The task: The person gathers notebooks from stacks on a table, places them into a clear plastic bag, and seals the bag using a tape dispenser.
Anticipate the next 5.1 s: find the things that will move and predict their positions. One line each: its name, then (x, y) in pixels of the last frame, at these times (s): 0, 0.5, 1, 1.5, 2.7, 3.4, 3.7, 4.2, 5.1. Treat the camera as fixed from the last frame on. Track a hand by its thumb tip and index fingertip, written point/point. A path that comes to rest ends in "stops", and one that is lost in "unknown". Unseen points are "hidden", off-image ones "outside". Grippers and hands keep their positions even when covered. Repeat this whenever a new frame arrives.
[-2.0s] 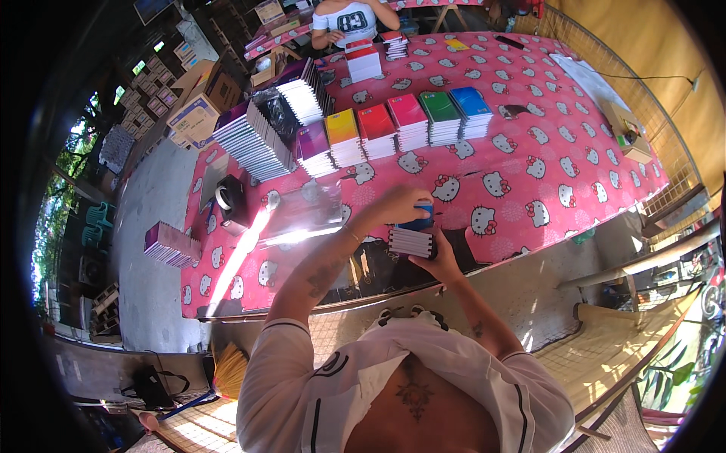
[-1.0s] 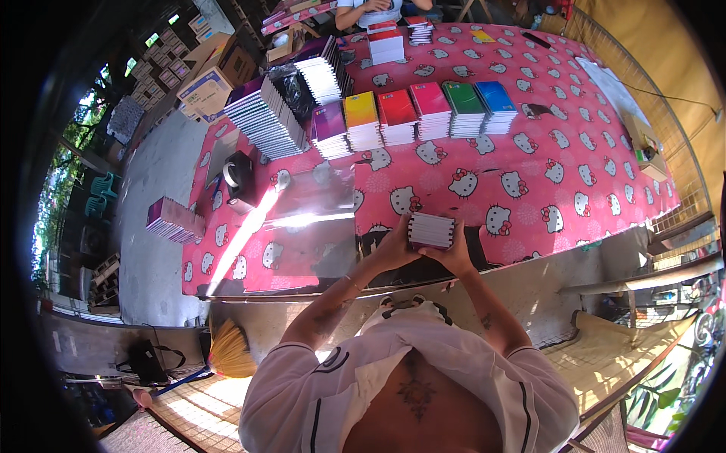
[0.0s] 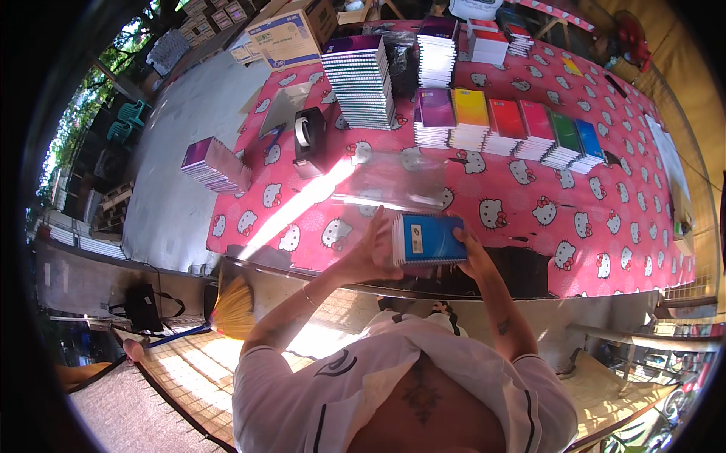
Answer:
bundle of spiral notebooks: (429, 239) (403, 203) (399, 200) stops
clear plastic wrapper: (388, 195) (388, 195) (388, 195) (387, 223) (395, 188) (403, 190) (399, 197) (402, 195) (395, 197)
left hand: (397, 260)/(404, 230) (385, 193)/(382, 201) (370, 193)/(371, 194) (363, 248)/(366, 244) (398, 162)/(399, 161) (400, 173)/(401, 170) (398, 198)/(401, 194) (397, 205)/(402, 192) (309, 154)/(311, 154)
right hand: (456, 229)/(446, 215) (424, 194)/(427, 195) (438, 207)/(438, 206) (414, 251)/(415, 244) (379, 237)/(379, 210) (383, 230)/(383, 208) (378, 228)/(385, 205) (398, 216)/(408, 191) (411, 223)/(411, 203)

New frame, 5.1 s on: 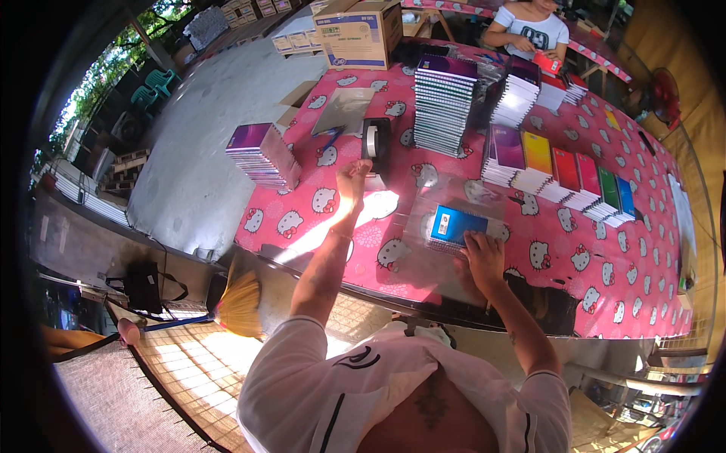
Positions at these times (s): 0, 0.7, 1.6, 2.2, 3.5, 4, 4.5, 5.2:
left hand: (366, 165)/(366, 166) (457, 231)/(438, 224) (414, 203)/(412, 187) (357, 173)/(350, 174) (462, 210)/(469, 208) (460, 209)/(457, 188) (448, 235)/(455, 222) (385, 170)/(374, 163)
right hand: (464, 253)/(467, 235) (457, 250)/(460, 237) (491, 214)/(486, 194) (443, 228)/(450, 210) (464, 250)/(466, 226) (466, 205)/(462, 194) (465, 236)/(465, 219) (465, 211)/(471, 194)

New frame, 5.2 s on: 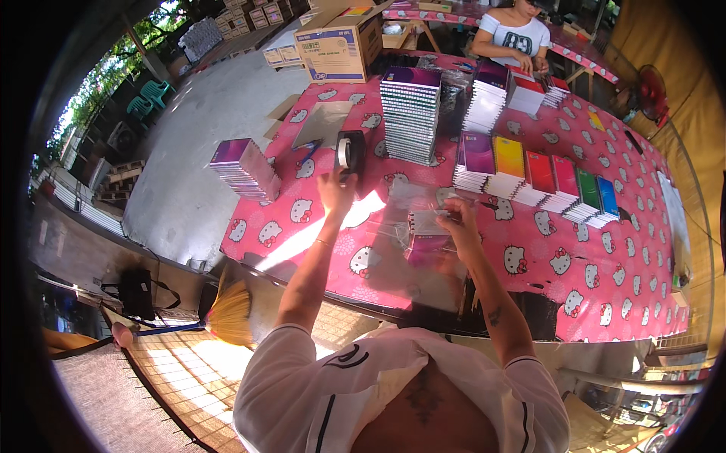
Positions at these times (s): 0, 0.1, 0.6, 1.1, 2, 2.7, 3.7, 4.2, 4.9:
bundle of spiral notebooks: (429, 233) (425, 234) (430, 232) (428, 232) (433, 245) (403, 251) (429, 244) stops
clear plastic wrapper: (427, 231) (422, 231) (428, 230) (427, 229) (434, 236) (401, 247) (431, 235) (430, 238) (427, 242)
left hand: (359, 181)/(349, 174) (337, 179)/(335, 178) (357, 188)/(356, 189) (425, 205)/(424, 204) (416, 228)/(417, 210) (333, 198)/(333, 194) (427, 220)/(433, 216) (441, 229)/(449, 210) (433, 228)/(436, 213)
right hand: (436, 218)/(442, 202) (436, 218)/(442, 202) (438, 220)/(443, 206) (434, 216)/(441, 201) (447, 235)/(450, 217) (413, 237)/(422, 220) (440, 260)/(455, 233) (427, 265)/(429, 242) (438, 230)/(441, 201)

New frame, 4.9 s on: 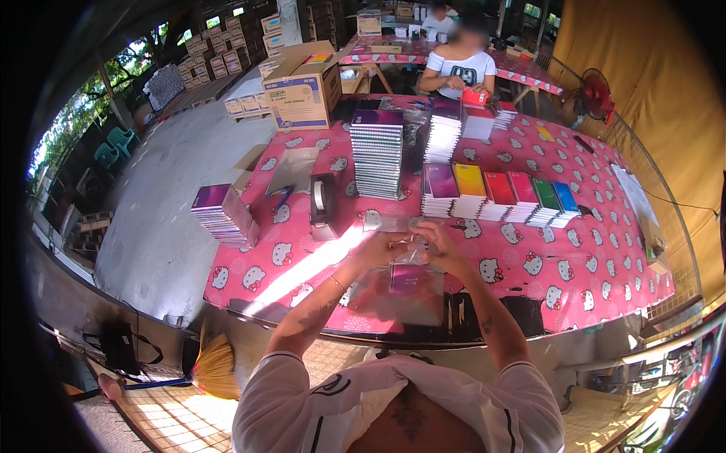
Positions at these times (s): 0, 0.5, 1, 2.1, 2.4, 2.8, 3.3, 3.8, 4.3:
bundle of spiral notebooks: (410, 265) (408, 267) (409, 267) (414, 265) (409, 261) (262, 203) (205, 190) (237, 183) (237, 183)
clear plastic wrapper: (410, 259) (408, 262) (409, 262) (414, 262) (409, 259) (262, 203) (205, 190) (237, 183) (237, 183)
bundle of spiral notebooks: hidden hidden hidden hidden hidden hidden hidden (562, 193) (557, 209)
left hand: (409, 251)/(409, 239) (403, 256)/(403, 249) (410, 248)/(400, 237) (409, 249)/(410, 236) (387, 232)/(390, 231) (271, 213)/(255, 206) (189, 192)/(200, 213) (501, 259)/(506, 240) (557, 235)/(557, 215)
right hand: (415, 251)/(414, 226) (414, 263)/(416, 243) (415, 254)/(415, 240) (417, 253)/(421, 232) (419, 258)/(432, 230) (396, 256)/(406, 224) (428, 269)/(430, 254) (557, 220)/(570, 207) (572, 220)/(572, 203)

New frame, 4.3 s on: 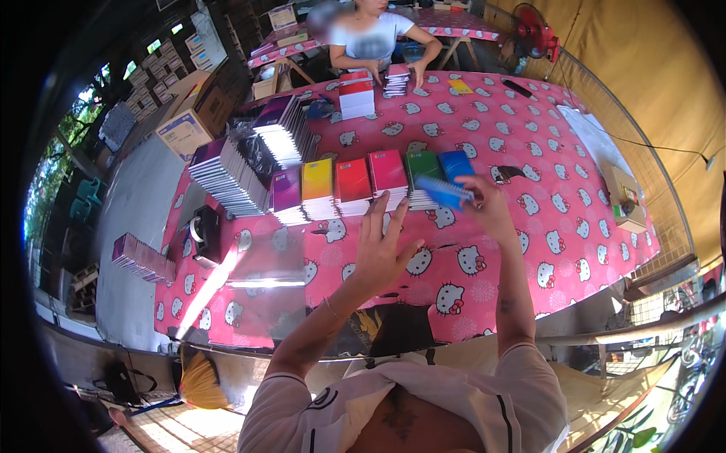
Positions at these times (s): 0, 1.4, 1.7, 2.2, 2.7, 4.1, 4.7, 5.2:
bundle of spiral notebooks: (444, 191) (396, 292) (397, 294) (397, 294) (397, 294) (391, 282) (366, 307) (376, 328)
left hand: (415, 236)/(406, 212) (326, 199)/(326, 179) (394, 254)/(381, 252) (388, 236)/(396, 222) (298, 208)/(302, 187) (381, 278)/(381, 268) (346, 320)/(348, 301) (343, 348)/(352, 332)
right hand: (461, 204)/(456, 182) (402, 285)/(396, 273) (420, 212)/(418, 196) (423, 270)/(414, 269) (405, 249)/(401, 239) (400, 266)/(400, 265) (365, 308)/(371, 293) (377, 312)/(367, 310)

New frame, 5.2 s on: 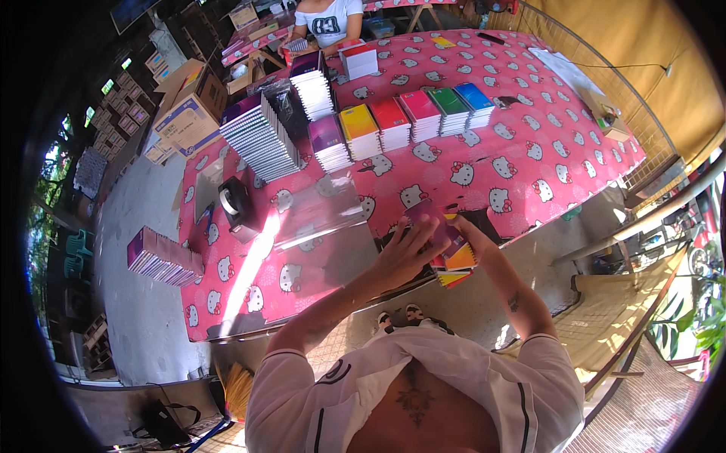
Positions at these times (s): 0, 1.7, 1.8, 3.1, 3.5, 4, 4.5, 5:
bundle of spiral notebooks: (444, 242) (432, 228) (432, 228) (433, 237) (438, 221) (437, 228) (431, 228) (438, 227)
left hand: (426, 265)/(440, 234) (438, 247)/(419, 216) (436, 247)/(419, 216) (428, 251)/(416, 219) (441, 241)/(423, 211) (435, 250)/(418, 210) (433, 249)/(410, 207) (447, 247)/(434, 206)
right hand: (448, 218)/(433, 225) (433, 245)/(443, 213) (434, 245)/(442, 213) (460, 239)/(444, 208) (437, 240)/(452, 200) (444, 244)/(447, 203) (425, 245)/(442, 211) (427, 246)/(436, 213)

